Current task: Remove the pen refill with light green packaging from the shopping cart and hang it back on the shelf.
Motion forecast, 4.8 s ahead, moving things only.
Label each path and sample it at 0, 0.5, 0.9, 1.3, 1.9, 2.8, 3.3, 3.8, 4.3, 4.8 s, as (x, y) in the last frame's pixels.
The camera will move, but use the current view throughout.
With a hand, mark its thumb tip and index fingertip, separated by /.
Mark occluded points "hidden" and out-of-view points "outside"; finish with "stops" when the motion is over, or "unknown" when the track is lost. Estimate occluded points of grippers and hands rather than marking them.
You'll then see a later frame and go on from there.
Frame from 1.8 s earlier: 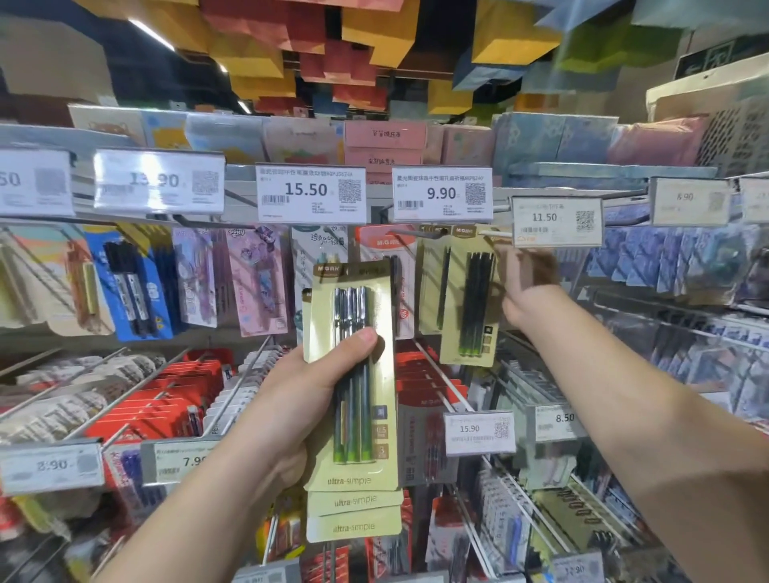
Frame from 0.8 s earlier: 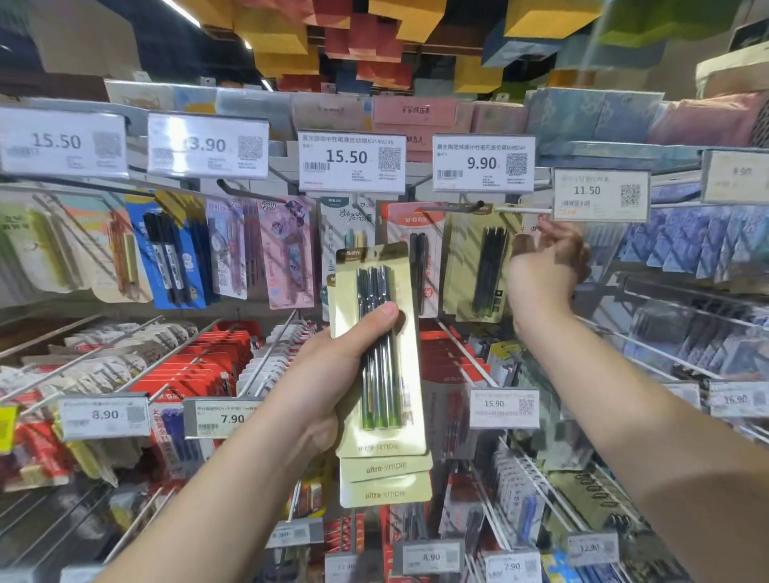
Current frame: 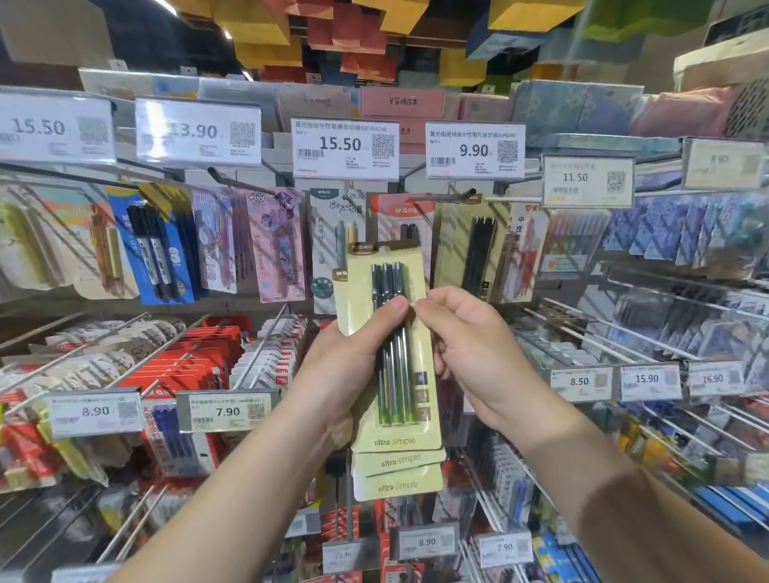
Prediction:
light green pen refill pack: (394, 349) (437, 344) (454, 356) (493, 350) (560, 323) (555, 294) (512, 274) (494, 266) (482, 262) (496, 257)
light green pen refill pack: (396, 459) (379, 357) (384, 358) (387, 363) (396, 362) (395, 363) (384, 354) (382, 348) (381, 354) (407, 364)
light green pen refill pack: (398, 483) (410, 485) (405, 482) (391, 479) (400, 481) (400, 480) (391, 467) (389, 459) (392, 469) (422, 486)
left hand: (405, 302)/(409, 318) (400, 291)/(413, 314) (416, 310)/(417, 321) (410, 303)/(404, 314) (416, 301)/(416, 316) (412, 298)/(415, 315) (401, 290)/(405, 309) (401, 284)/(402, 304) (394, 286)/(397, 303) (415, 296)/(428, 314)
right hand: (416, 301)/(406, 315) (434, 286)/(426, 278) (455, 298)/(427, 303) (495, 271)/(468, 277) (557, 222)/(556, 234) (560, 204)/(545, 197) (520, 198)/(517, 198) (507, 208)/(507, 213) (519, 209)/(522, 214) (447, 281)/(452, 273)

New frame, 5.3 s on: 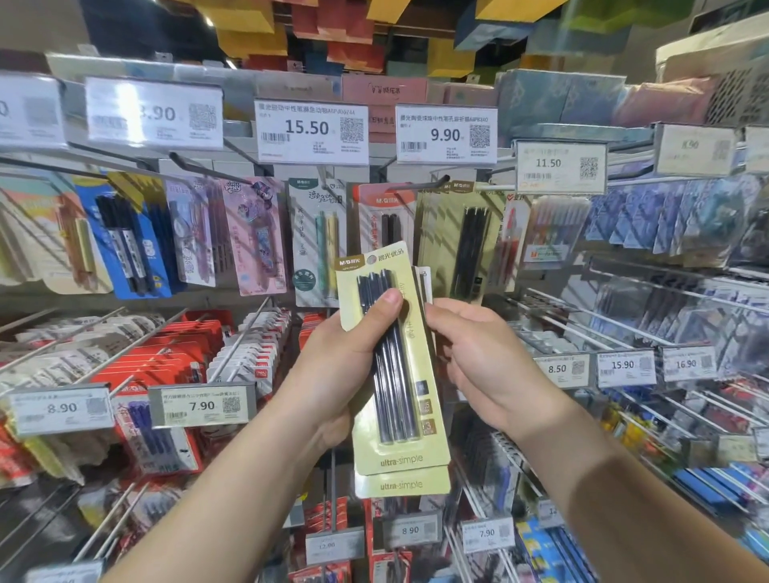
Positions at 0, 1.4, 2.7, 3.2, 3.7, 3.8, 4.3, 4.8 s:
light green pen refill pack: (425, 292) (514, 297) (503, 271) (482, 261) (467, 254) (482, 218) stops
light green pen refill pack: (392, 361) (377, 342) (371, 343) (363, 341) (362, 341) (365, 342) (398, 352) (425, 351)
light green pen refill pack: (402, 483) (395, 459) (384, 458) (373, 456) (369, 458) (369, 460) (382, 476) (387, 465)
left hand: (400, 293)/(412, 310) (385, 277)/(391, 291) (379, 271)/(386, 286) (373, 270)/(382, 285) (374, 273)/(380, 285) (377, 275)/(382, 286) (427, 293)/(429, 298) (438, 305)/(439, 305)
right hand: (420, 306)/(398, 311) (533, 205)/(531, 227) (519, 197)/(521, 180) unknown

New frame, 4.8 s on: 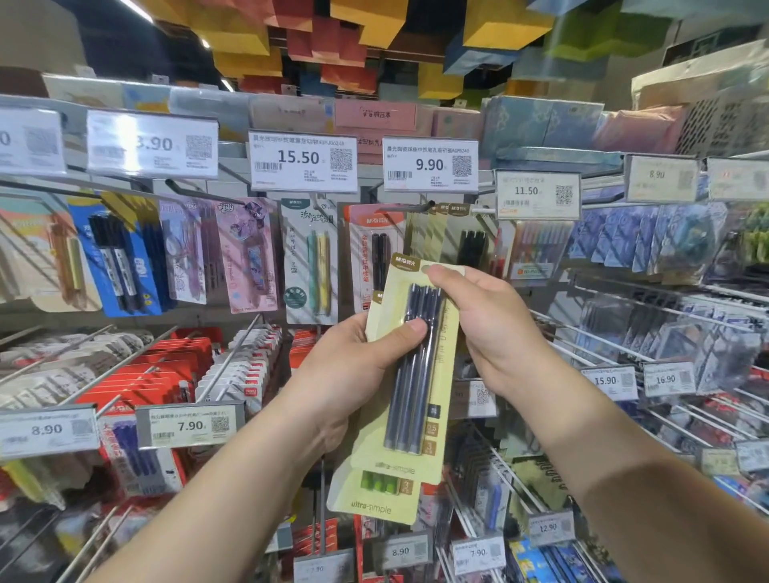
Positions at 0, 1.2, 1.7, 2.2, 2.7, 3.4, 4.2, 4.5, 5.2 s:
light green pen refill pack: (412, 369) (503, 297) (473, 286) (463, 278) (459, 226) (459, 226) (459, 226) (459, 226) hidden
light green pen refill pack: (375, 483) (369, 390) (357, 385) (354, 388) (384, 383) (490, 327) (504, 296) (495, 298) (469, 282)
left hand: (424, 324)/(426, 324) (390, 312)/(394, 312) (376, 306)/(384, 305) (372, 305)/(381, 306) (394, 296)/(405, 298) (481, 255)/(490, 272) (503, 271)/(501, 254) (495, 273)/(490, 263) (451, 282)/(442, 276)
right hand: (430, 271)/(418, 276) (519, 214)/(512, 203) (496, 219)/(486, 214) (484, 220)/(482, 224) (509, 251)/(506, 251) (499, 243)/(491, 252) (511, 216)/(504, 205) (518, 232)/(506, 221) (493, 224)/(491, 220)

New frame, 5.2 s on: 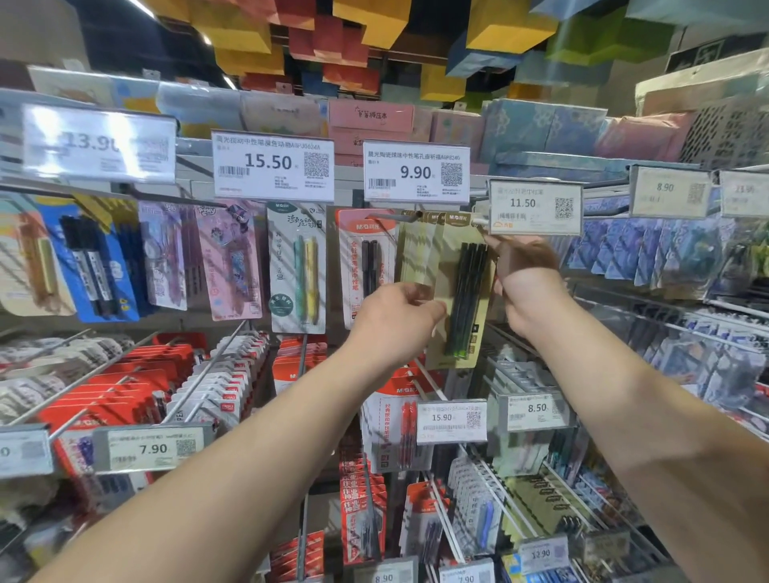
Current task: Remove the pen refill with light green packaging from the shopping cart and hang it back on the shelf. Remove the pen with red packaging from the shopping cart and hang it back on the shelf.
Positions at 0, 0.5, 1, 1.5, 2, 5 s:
left hand: (441, 296)/(434, 287) (440, 313)/(436, 315) (544, 465)/(558, 468) outside unknown
right hand: (489, 233)/(486, 229) (521, 269)/(517, 263) (630, 429)/(612, 432) outside unknown

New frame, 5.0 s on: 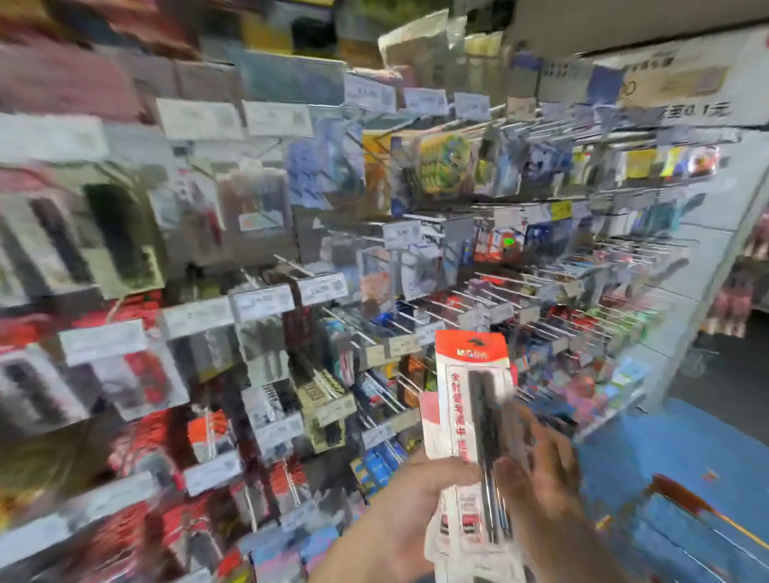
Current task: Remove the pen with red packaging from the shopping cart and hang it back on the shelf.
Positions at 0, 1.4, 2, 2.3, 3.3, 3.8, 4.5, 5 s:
red and white pen pack: (478, 451) outside outside outside outside outside outside outside
pale red and white pen pack: (430, 415) outside outside outside outside outside outside outside
left hand: (502, 472)/(493, 486) outside outside outside outside unknown
right hand: (505, 441)/(500, 408) outside outside outside (8, 180)/(17, 173) unknown

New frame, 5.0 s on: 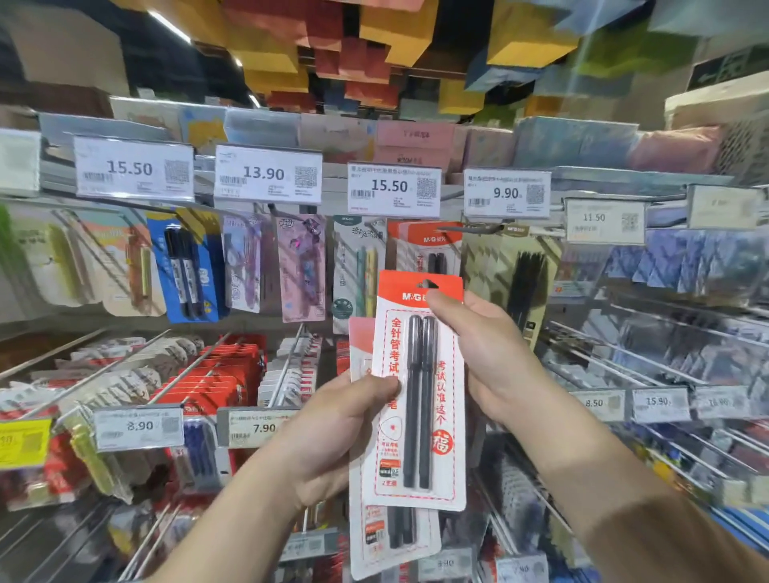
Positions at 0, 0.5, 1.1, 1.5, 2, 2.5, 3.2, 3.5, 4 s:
red and white pen pack: (417, 391) (484, 335) (464, 318) (445, 294) (432, 292) (444, 264) hidden hidden hidden
pale red and white pen pack: (390, 535) (368, 425) (359, 408) (358, 406) (341, 413) (398, 413) (481, 332) (483, 311) (483, 324)
left hand: (400, 390)/(423, 381) (381, 352)/(408, 360) (369, 340)/(403, 352) (365, 337)/(405, 346) (345, 344)/(375, 347) (407, 352)/(424, 350) (477, 241)/(484, 253) (482, 216)/(460, 245) (467, 251)/(469, 267)
right hand: (425, 296)/(412, 297) (497, 241)/(488, 242) (483, 251)/(469, 254) (471, 246)/(468, 240) (465, 247)/(457, 249) (421, 301)/(406, 311) (497, 228)/(486, 236) (508, 240)/(494, 248) (501, 258)/(493, 270)

